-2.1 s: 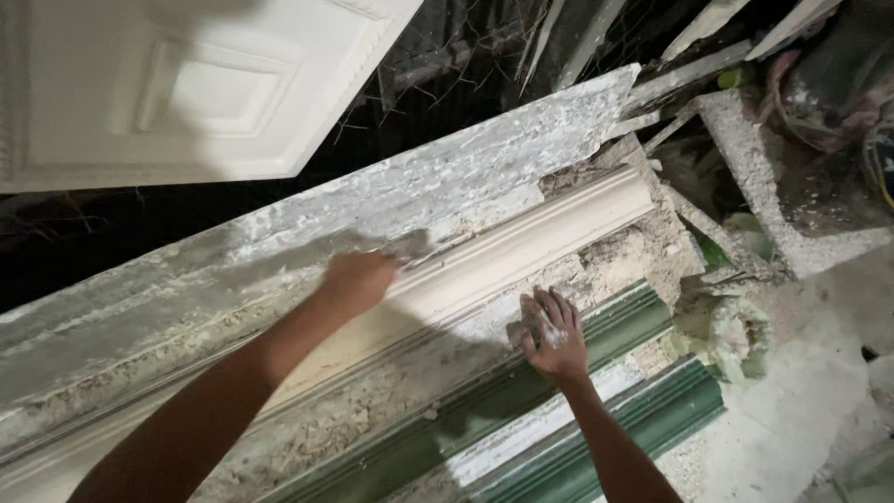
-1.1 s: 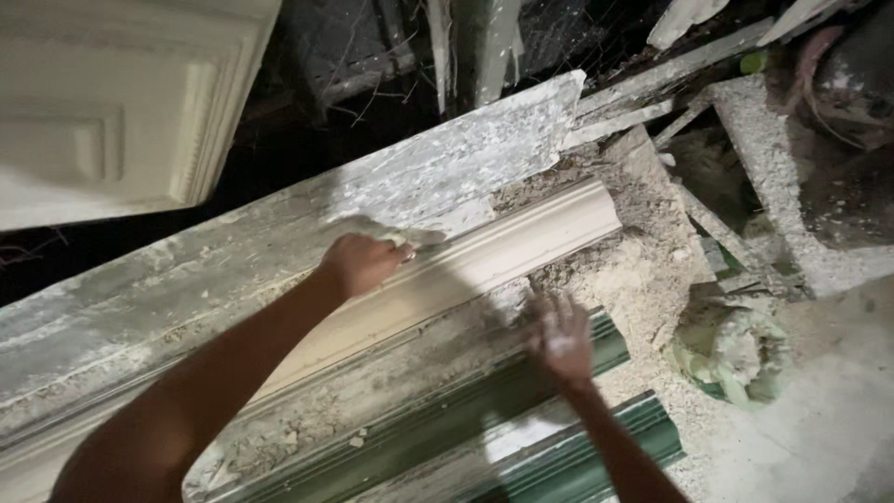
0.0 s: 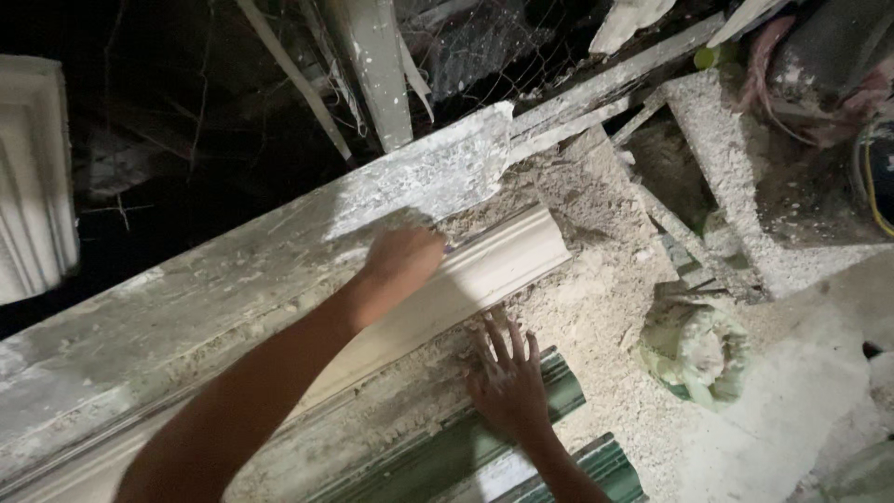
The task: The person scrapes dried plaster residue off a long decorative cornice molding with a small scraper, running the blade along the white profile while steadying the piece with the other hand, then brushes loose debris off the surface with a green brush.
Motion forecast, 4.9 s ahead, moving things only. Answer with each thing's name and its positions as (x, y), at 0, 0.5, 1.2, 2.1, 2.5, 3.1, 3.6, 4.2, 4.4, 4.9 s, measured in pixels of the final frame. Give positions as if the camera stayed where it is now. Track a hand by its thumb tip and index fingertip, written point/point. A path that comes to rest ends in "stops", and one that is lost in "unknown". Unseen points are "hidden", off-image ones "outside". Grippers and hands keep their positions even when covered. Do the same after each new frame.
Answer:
small scraper with purple handle: (446, 246) (516, 214) outside outside outside outside outside outside outside outside
left hand: (432, 252)/(436, 257) (493, 232)/(491, 231) outside outside outside outside outside outside outside outside
right hand: (471, 371)/(476, 330) (479, 367)/(483, 328) (338, 434)/(343, 427) outside outside outside outside outside outside outside

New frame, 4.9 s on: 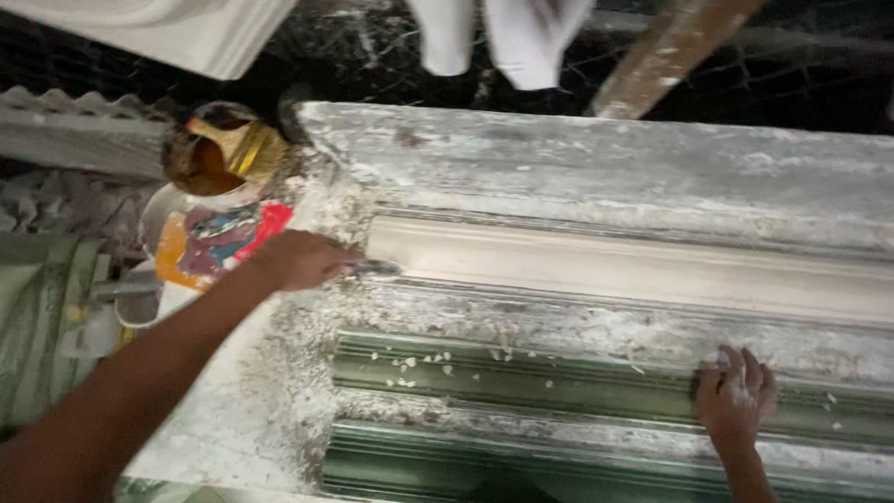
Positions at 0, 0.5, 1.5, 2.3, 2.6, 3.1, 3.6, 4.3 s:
small scraper with purple handle: (362, 265) (517, 281) (517, 302) (648, 306) (842, 314) (765, 298) (833, 308) (867, 315)
left hand: (348, 274)/(368, 258) (510, 279)/(483, 288) (489, 316)/(500, 300) (616, 321)/(648, 312) (828, 321)/(813, 316) (767, 304)/(731, 298) (807, 320)/(828, 294) (871, 334)/(836, 319)
right hand: (710, 361)/(722, 350) (706, 355)/(725, 330) (691, 360)/(715, 332) (657, 384)/(658, 375) (848, 390)/(849, 387) outside outside outside

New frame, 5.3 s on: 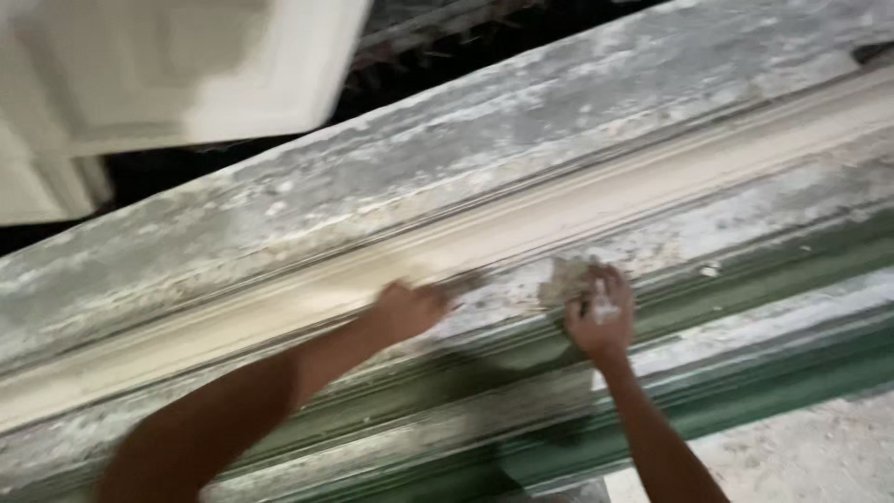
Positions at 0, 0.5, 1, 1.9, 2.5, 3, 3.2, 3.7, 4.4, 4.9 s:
small scraper with purple handle: (454, 286) (443, 270) (564, 230) (648, 192) (728, 174) (712, 176) (726, 172) (731, 174) outside (575, 319)
left hand: (437, 308)/(440, 302) (438, 283)/(443, 266) (550, 246)/(543, 238) (665, 207)/(659, 202) (696, 194)/(692, 196) (693, 193)/(690, 186) (693, 192)/(679, 191) (720, 192)/(713, 178) outside (587, 337)/(576, 317)
right hand: (577, 298)/(588, 272) (703, 256)/(711, 241) (739, 223)/(751, 192) (733, 236)/(742, 199) (749, 235)/(754, 197) (738, 236)/(748, 198) (741, 233)/(748, 200) (853, 204)/(856, 183) (790, 252)/(799, 234) (821, 184)/(840, 155)

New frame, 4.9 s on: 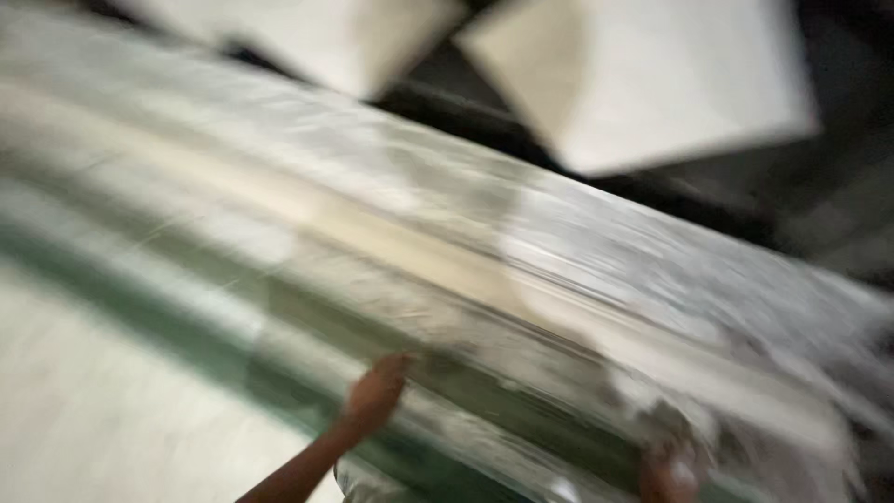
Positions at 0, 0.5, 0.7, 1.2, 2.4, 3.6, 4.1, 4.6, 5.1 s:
small scraper with purple handle: (411, 363) (118, 497) outside outside outside outside outside stops
left hand: (407, 382)/(412, 363) (170, 488)/(165, 482) outside (22, 415)/(29, 412) outside outside (34, 148)/(39, 139) (23, 144)/(23, 121) (26, 133)/(30, 131)
right hand: (651, 422)/(676, 411) (261, 396)/(269, 394) (188, 412)/(196, 413) (77, 349)/(93, 355) (8, 227)/(25, 238) (77, 217)/(91, 225) (73, 232)/(84, 243) (65, 215)/(84, 221) (75, 213)/(92, 220)

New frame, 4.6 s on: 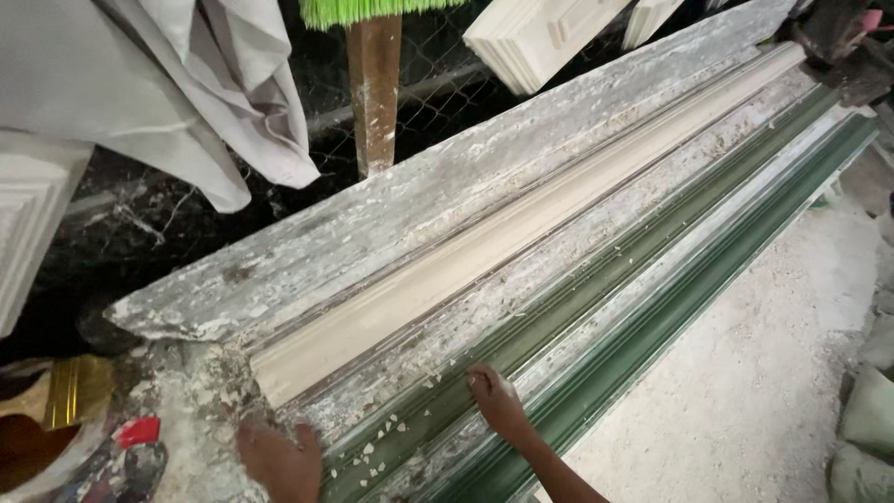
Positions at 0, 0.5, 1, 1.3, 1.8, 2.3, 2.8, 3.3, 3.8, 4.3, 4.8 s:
green hand brush: (374, 10) (374, 10) (374, 10) outside (473, 327) (309, 446) (488, 307) (494, 339) (180, 456) (240, 376) (266, 329)
left hand: (297, 424)/(249, 414) (287, 410)/(274, 411) (318, 69)/(277, 3) outside (453, 346)/(437, 326) (318, 475)/(304, 457) (485, 331)/(474, 320) (504, 347)/(495, 355) (260, 410)/(251, 422) (291, 360)/(277, 367) (282, 341)/(242, 331)
right hand: (472, 381)/(472, 375) (484, 364)/(482, 361) (472, 304)/(464, 294) (491, 316)/(480, 308) (514, 339)/(491, 338) (442, 404)/(434, 392) (520, 300)/(508, 296) (529, 305)/(518, 293) (532, 283)/(529, 267) (516, 284)/(510, 267) (529, 282)/(521, 264)

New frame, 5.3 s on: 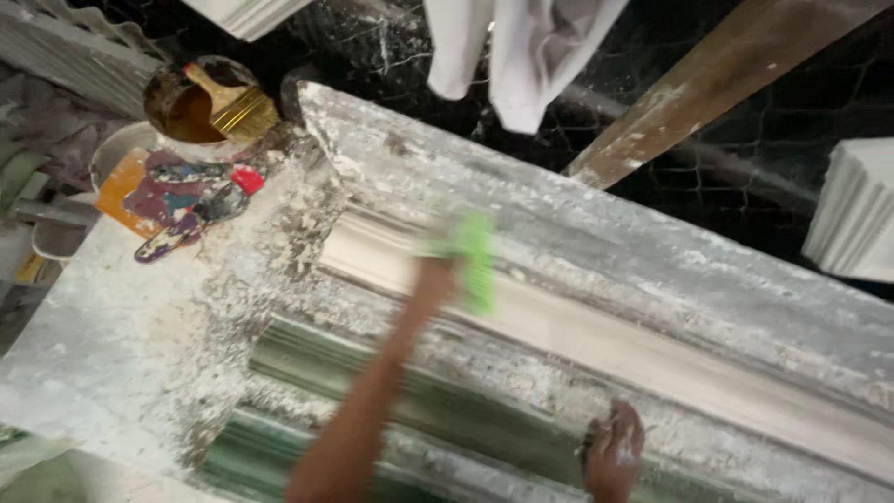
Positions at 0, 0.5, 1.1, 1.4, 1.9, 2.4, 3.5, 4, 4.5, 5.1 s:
green hand brush: (468, 258) (596, 328) (675, 350) (470, 251) (797, 400) (501, 352) (667, 480) outside (448, 317) (442, 338)
left hand: (457, 251)/(436, 214) (588, 303)/(579, 267) (660, 321)/(643, 283) (473, 252)/(456, 228) (783, 388)/(776, 347) (512, 365)/(489, 329) (646, 488)/(631, 432) outside/(674, 482) (488, 324)/(455, 291) (412, 333)/(425, 305)
right hand: (603, 421)/(613, 400) (604, 423)/(617, 402) (604, 426)/(617, 405) (738, 478)/(748, 461) (770, 492)/(792, 471) (763, 487)/(778, 468) (750, 497)/(758, 485) outside/(744, 493) outside outside

